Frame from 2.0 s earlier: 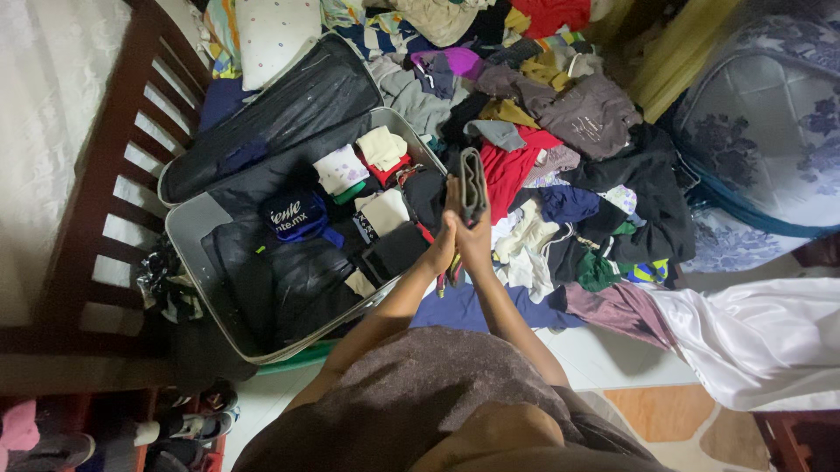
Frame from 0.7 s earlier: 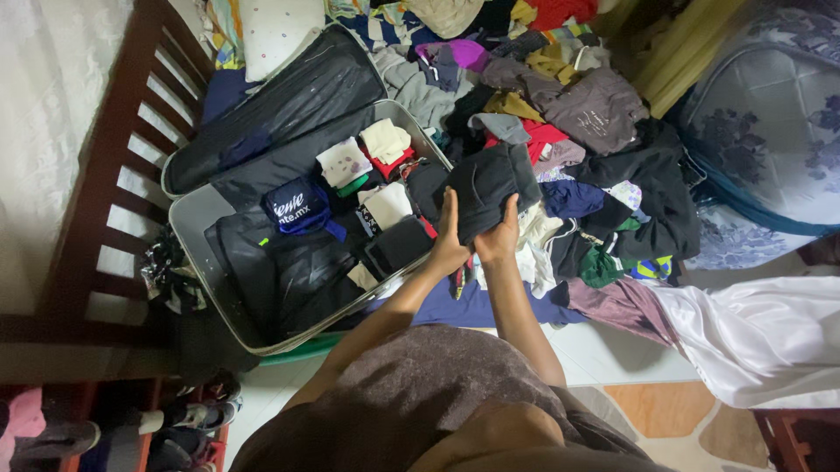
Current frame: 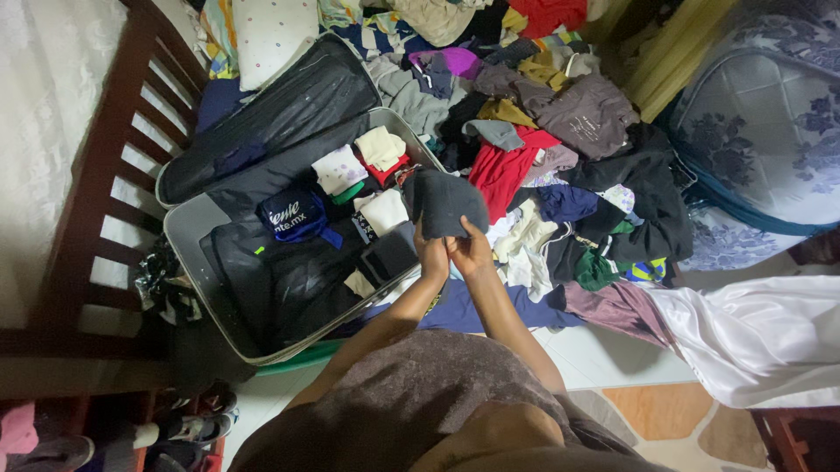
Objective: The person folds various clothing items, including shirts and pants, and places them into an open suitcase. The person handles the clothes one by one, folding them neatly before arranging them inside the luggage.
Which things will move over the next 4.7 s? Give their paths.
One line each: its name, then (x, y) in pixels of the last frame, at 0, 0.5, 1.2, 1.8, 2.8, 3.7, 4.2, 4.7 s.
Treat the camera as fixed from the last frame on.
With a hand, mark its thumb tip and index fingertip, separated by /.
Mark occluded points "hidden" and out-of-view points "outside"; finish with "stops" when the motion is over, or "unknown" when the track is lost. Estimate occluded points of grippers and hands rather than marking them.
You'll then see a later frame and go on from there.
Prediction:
dark gray folded garment: (450, 205) (452, 198) (473, 193) (456, 216) (471, 201) (467, 195) (438, 192) (446, 201)
left hand: (441, 222)/(435, 205) (453, 218)/(443, 193) (477, 227)/(464, 181) (420, 177)/(418, 173) (467, 218)/(428, 180) (450, 223)/(450, 210) (419, 214)/(429, 201) (422, 215)/(434, 201)
right hand: (464, 218)/(457, 211) (477, 192)/(479, 171) (490, 215)/(490, 197) (496, 215)/(489, 202) (515, 208)/(502, 194) (508, 212)/(493, 200) (467, 221)/(479, 210) (473, 212)/(458, 208)

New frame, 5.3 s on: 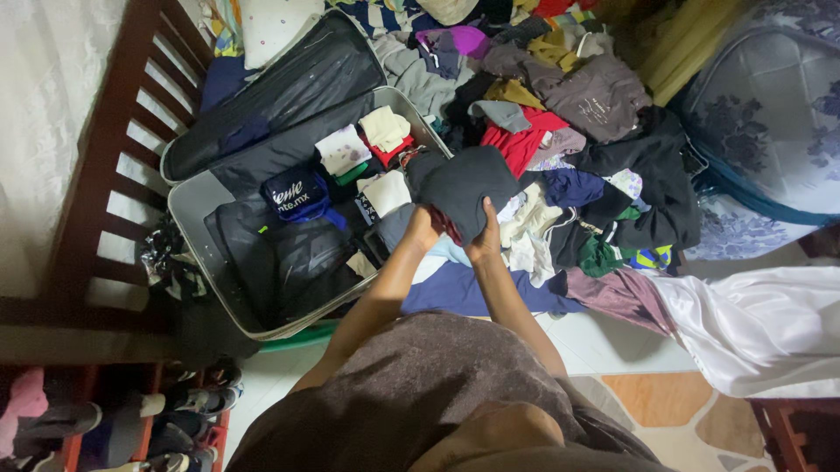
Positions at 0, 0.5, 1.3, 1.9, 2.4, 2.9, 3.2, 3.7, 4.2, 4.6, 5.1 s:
dark gray folded garment: (467, 190) (479, 195) (479, 212) (381, 206) (395, 204) (423, 181) (423, 184) (417, 185) (410, 191) (412, 190) (415, 185)
left hand: (435, 190)/(450, 188) (443, 185)/(439, 176) (465, 213)/(467, 211) (375, 209)/(369, 209) (383, 202)/(379, 209) (414, 171)/(405, 182) (416, 173)/(404, 183) (438, 177)/(426, 155) (422, 179)/(409, 161) stops
right hand: (487, 200)/(472, 193) (498, 202)/(488, 195) (495, 214)/(489, 205) (424, 237)/(421, 237) (427, 258)/(416, 263) (464, 280)/(453, 284) (467, 288)/(457, 289) (462, 280)/(454, 284) (462, 273)/(455, 277) (470, 277)/(460, 280) (461, 281)/(452, 283)

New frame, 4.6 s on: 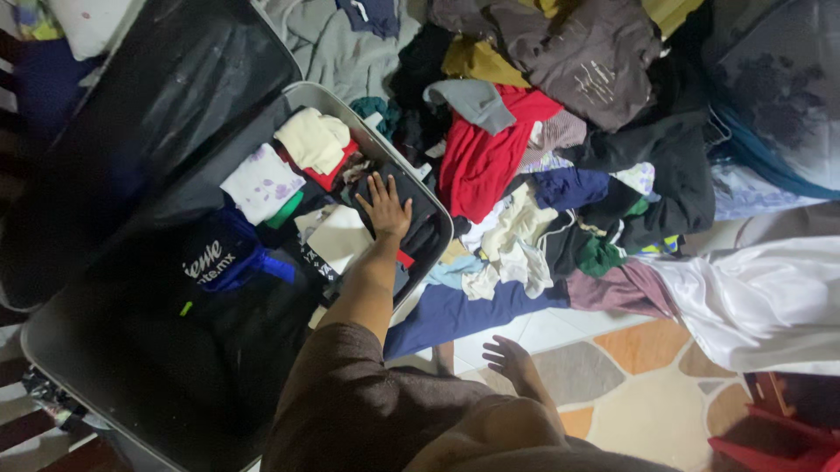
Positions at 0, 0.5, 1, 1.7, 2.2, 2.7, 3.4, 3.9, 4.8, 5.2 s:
dark gray folded garment: (394, 203) (402, 210) (413, 201) stops
navy blue T-shirt: (571, 187) (571, 187) (571, 187) (571, 187) (571, 187) (571, 187) (571, 187) (577, 179) (575, 183) (570, 205)
left hand: (410, 199)/(388, 174) (413, 210)/(395, 182) (434, 316)/(439, 313) (417, 342)/(425, 345) (444, 327)/(446, 325) (473, 310)/(476, 320) (496, 307)/(497, 306) (484, 278)/(487, 276) (489, 277)/(490, 273) (517, 268)/(516, 267)
right hand: (507, 335)/(490, 331) (503, 351)/(486, 345) (460, 359)/(443, 351) (441, 366)/(425, 355) (469, 331)/(456, 322) (547, 281)/(530, 273) (645, 237)/(637, 232) (583, 197)/(600, 177) (649, 173)/(642, 172) (617, 205)/(604, 204)

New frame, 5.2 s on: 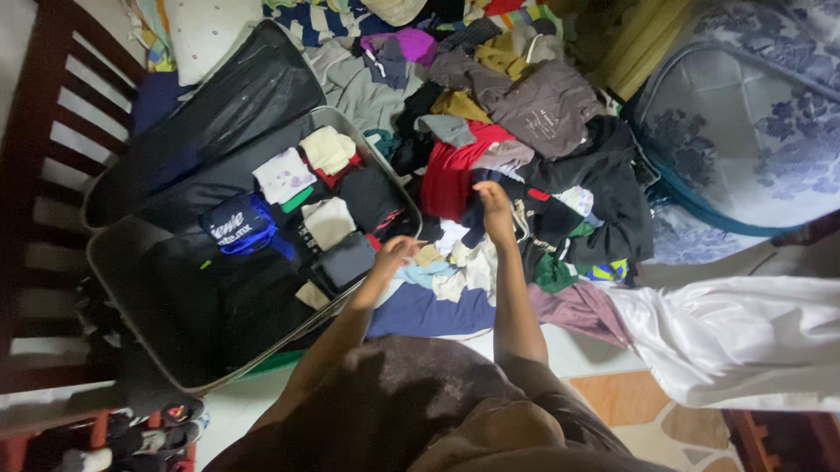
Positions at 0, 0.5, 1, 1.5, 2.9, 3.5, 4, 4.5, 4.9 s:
navy blue T-shirt: (480, 207) (403, 292) (411, 202) (407, 251) (391, 273) (408, 254) (406, 265) (381, 250) (374, 255)
left hand: (413, 236)/(418, 240) (422, 248)/(435, 245) (397, 251)/(410, 233) (366, 274)/(371, 270) (376, 271)/(371, 244) (321, 233)/(325, 226) (319, 226)/(332, 227) (346, 221)/(354, 219) (351, 234)/(361, 223)
right hand: (483, 189)/(478, 190) (390, 246)/(385, 249) (431, 251)/(426, 244) (423, 224)/(410, 221) (392, 230)/(393, 233) (469, 215)/(468, 215) (480, 222)/(478, 224) (400, 222)/(392, 225) (357, 240)/(361, 234)

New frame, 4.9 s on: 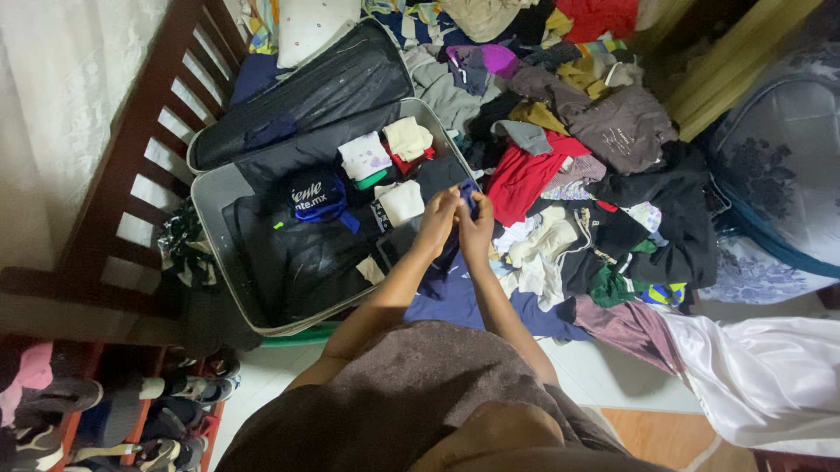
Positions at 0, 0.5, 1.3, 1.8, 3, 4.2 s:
navy blue T-shirt: (458, 229) (454, 247) (463, 248) (462, 232) (453, 226) (449, 225)
left hand: (457, 194)/(464, 188) (454, 207)/(457, 193) (451, 215)/(444, 202) (460, 220)/(460, 213) (444, 193)/(461, 200) (447, 214)/(450, 205)
right hand: (461, 201)/(465, 197) (467, 210)/(467, 205) (494, 214)/(494, 208) (487, 197)/(484, 187) (473, 209)/(460, 201) (469, 205)/(468, 196)

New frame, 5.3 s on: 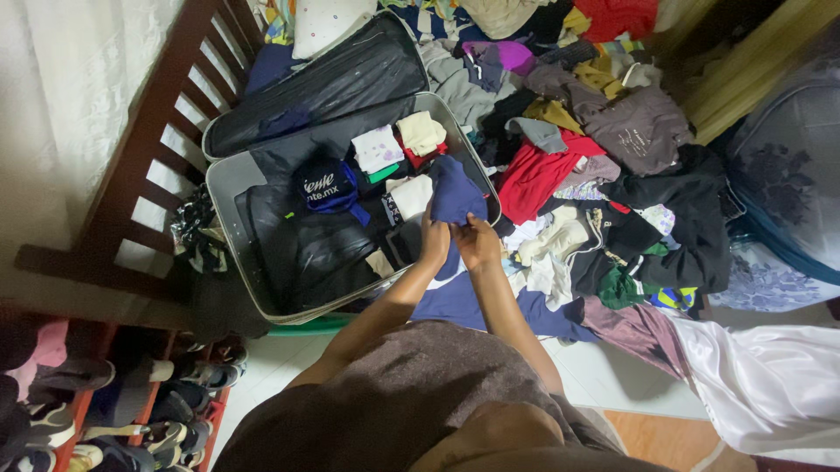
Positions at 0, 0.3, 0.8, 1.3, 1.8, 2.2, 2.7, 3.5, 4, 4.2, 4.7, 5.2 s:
navy blue T-shirt: (455, 194) (456, 197) (469, 194) (476, 199) (462, 202) (459, 200) (476, 211) (463, 202) (455, 207) (464, 214) (474, 217) (448, 207)
left hand: (443, 207)/(443, 193) (450, 202)/(448, 183) (468, 214)/(459, 177) (468, 224)/(441, 197) (448, 218)/(448, 204) (453, 213)/(443, 190) (469, 237)/(475, 194) (444, 217)/(451, 215) (436, 216)/(447, 209) (440, 214)/(448, 209) (467, 230)/(467, 221) (441, 211)/(435, 204)
right hand: (472, 212)/(471, 209) (479, 203)/(495, 179) (454, 213)/(462, 195) (515, 201)/(492, 186) (486, 215)/(479, 206) (473, 211)/(483, 192) (489, 210)/(481, 197) (489, 212)/(477, 204) (476, 214)/(456, 212) (480, 217)/(469, 212) (485, 229)/(480, 223) (462, 230)/(467, 222)

